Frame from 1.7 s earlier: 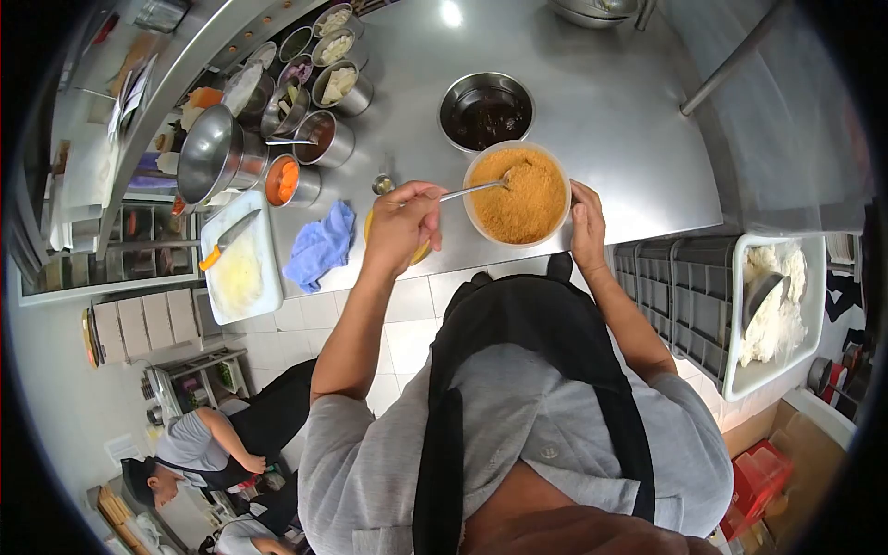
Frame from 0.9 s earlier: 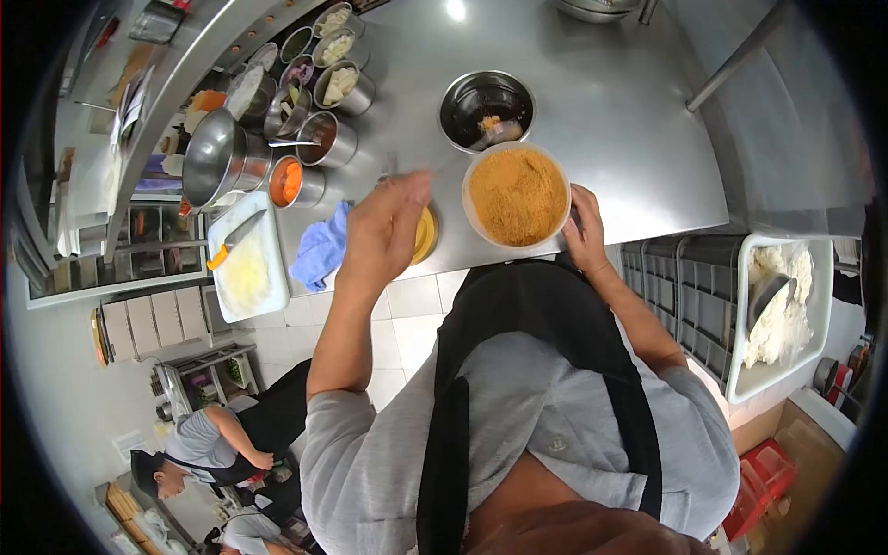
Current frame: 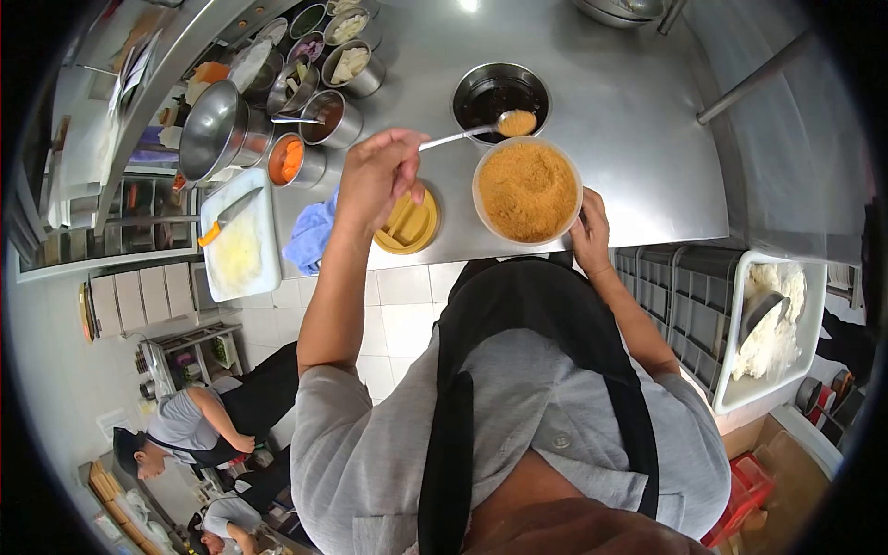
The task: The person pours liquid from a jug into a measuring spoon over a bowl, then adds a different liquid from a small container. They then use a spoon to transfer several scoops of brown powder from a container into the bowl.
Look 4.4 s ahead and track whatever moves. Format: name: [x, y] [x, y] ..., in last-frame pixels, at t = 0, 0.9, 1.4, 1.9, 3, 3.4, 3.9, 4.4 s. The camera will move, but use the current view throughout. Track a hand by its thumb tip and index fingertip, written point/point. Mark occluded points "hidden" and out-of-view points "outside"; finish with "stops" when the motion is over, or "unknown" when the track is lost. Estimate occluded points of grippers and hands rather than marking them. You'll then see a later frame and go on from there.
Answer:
long metal spoon: [473, 133] [501, 187] [463, 115] [491, 176] [468, 101] [507, 189] [491, 173] [465, 102]
left hand: [417, 144]/[429, 141] [470, 198]/[475, 198] [419, 132]/[430, 131] [457, 207]/[464, 192] [441, 142]/[443, 128] [481, 212]/[484, 198] [438, 166]/[450, 170] [433, 150]/[436, 137]

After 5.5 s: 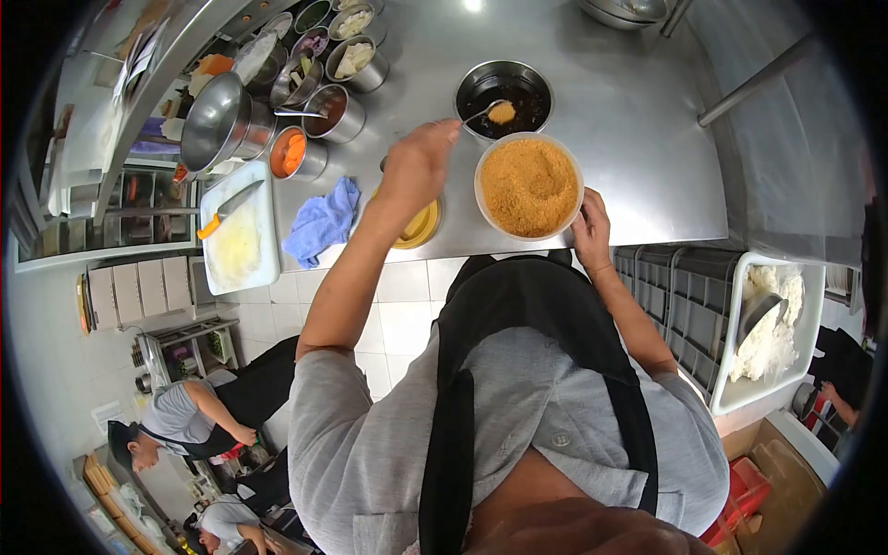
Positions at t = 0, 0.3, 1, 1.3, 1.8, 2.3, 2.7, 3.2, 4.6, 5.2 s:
long metal spoon: [477, 115] [501, 167] [475, 154] [475, 109] [512, 191] [480, 139] [465, 95] [493, 195] [500, 190] [484, 108]
left hand: [445, 131]/[449, 120] [457, 193]/[467, 175] [428, 157]/[442, 153] [445, 140]/[448, 125] [487, 205]/[491, 197] [425, 144]/[439, 144] [431, 147]/[435, 129] [470, 208]/[474, 204] [458, 185]/[469, 188] [442, 159]/[452, 142]

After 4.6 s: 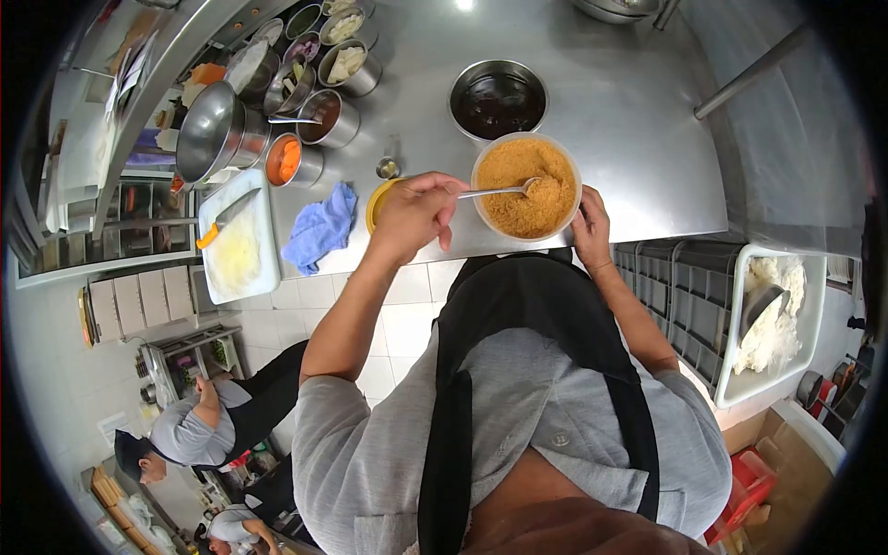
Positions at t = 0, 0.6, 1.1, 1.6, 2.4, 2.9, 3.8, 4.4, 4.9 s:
long metal spoon: [497, 191] [478, 110] [505, 193] [473, 115] [503, 192] [477, 113] [479, 166] [495, 174] [498, 189]
left hand: [454, 188]/[466, 191] [438, 164]/[446, 145] [472, 202]/[478, 205] [444, 133]/[445, 123] [467, 192]/[476, 198] [449, 136]/[455, 122] [428, 164]/[444, 164] [447, 200]/[459, 182] [456, 189]/[467, 192]

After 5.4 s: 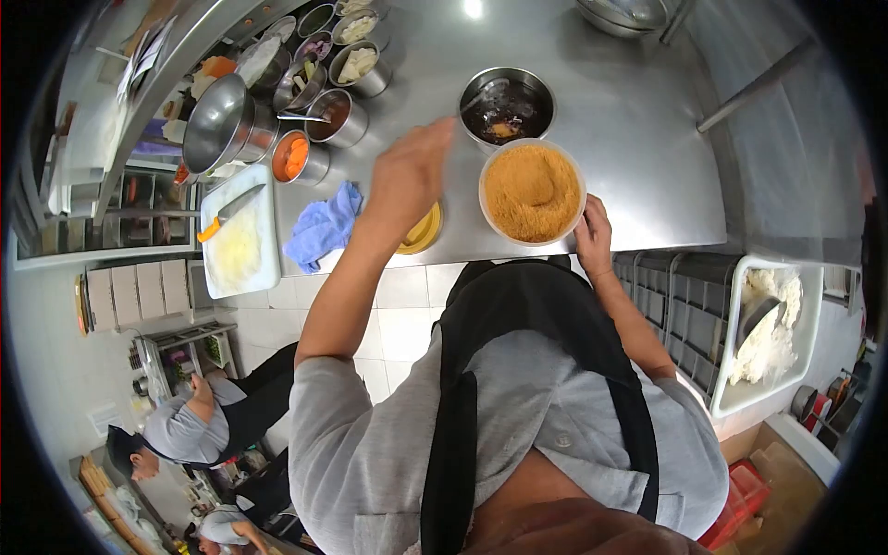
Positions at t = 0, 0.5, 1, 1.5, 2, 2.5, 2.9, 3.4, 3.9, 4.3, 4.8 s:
long metal spoon: [473, 103] [510, 200] [480, 117] [511, 186] [497, 175] [491, 134] [499, 203] [478, 111] [507, 195] [489, 176] [491, 113]
left hand: [444, 144]/[450, 128] [490, 216]/[495, 205] [440, 136]/[452, 127] [480, 214]/[489, 202] [449, 168]/[461, 171] [442, 173]/[454, 156] [468, 209]/[471, 205] [443, 128]/[452, 122] [481, 220]/[489, 207] [439, 172]/[455, 169] [446, 162]/[455, 146]

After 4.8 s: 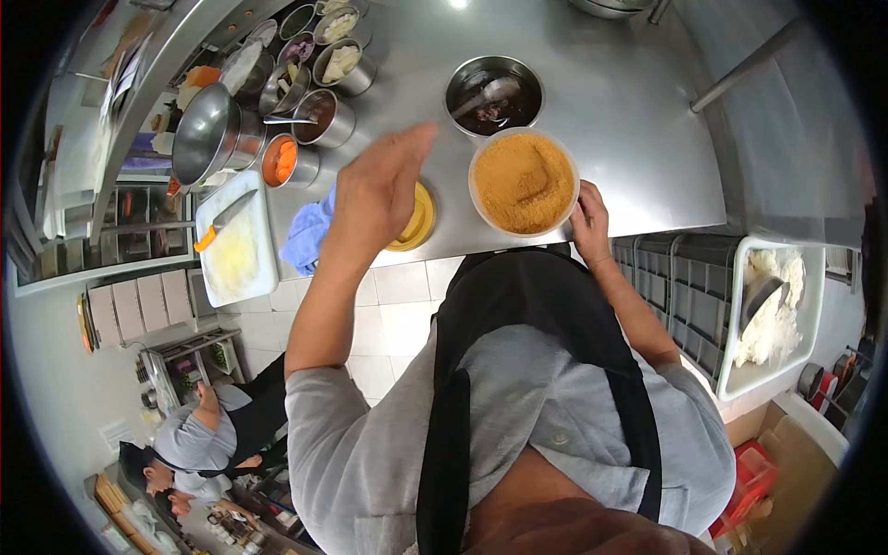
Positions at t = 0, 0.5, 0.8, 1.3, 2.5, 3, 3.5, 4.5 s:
long metal spoon: [473, 104] [493, 200] [481, 171] [452, 86] [489, 170] [489, 185] [471, 114] [470, 130]
left hand: [430, 157]/[439, 141] [461, 200]/[470, 203] [425, 174]/[442, 170] [426, 126]/[436, 107] [461, 205]/[469, 185] [447, 186]/[459, 189] [433, 129]/[441, 116] [414, 138]/[430, 137]

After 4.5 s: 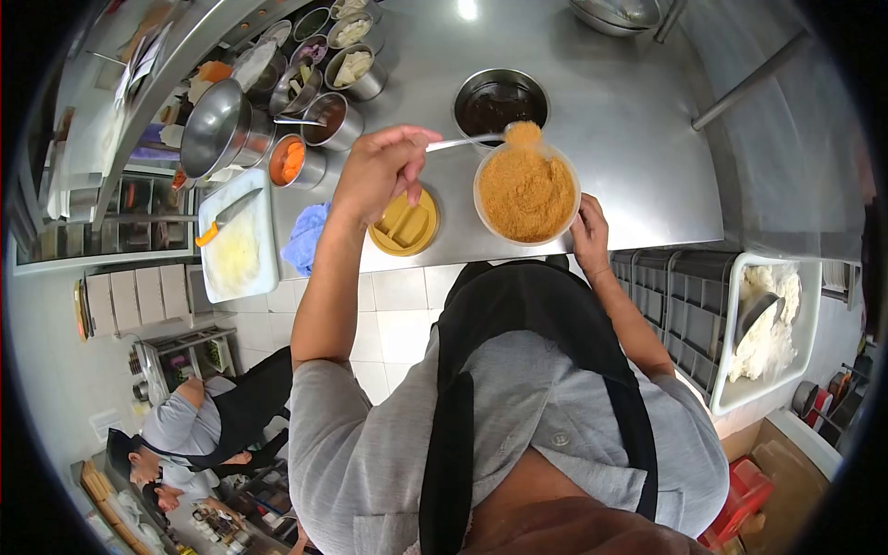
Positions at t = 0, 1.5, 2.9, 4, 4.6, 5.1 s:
long metal spoon: [477, 139] [492, 155] [495, 202] [494, 196] [494, 176] [492, 201]
left hand: [424, 144]/[439, 144] [452, 183]/[461, 167] [455, 201]/[468, 202] [455, 191]/[466, 194] [450, 197]/[460, 183] [454, 194]/[464, 197]

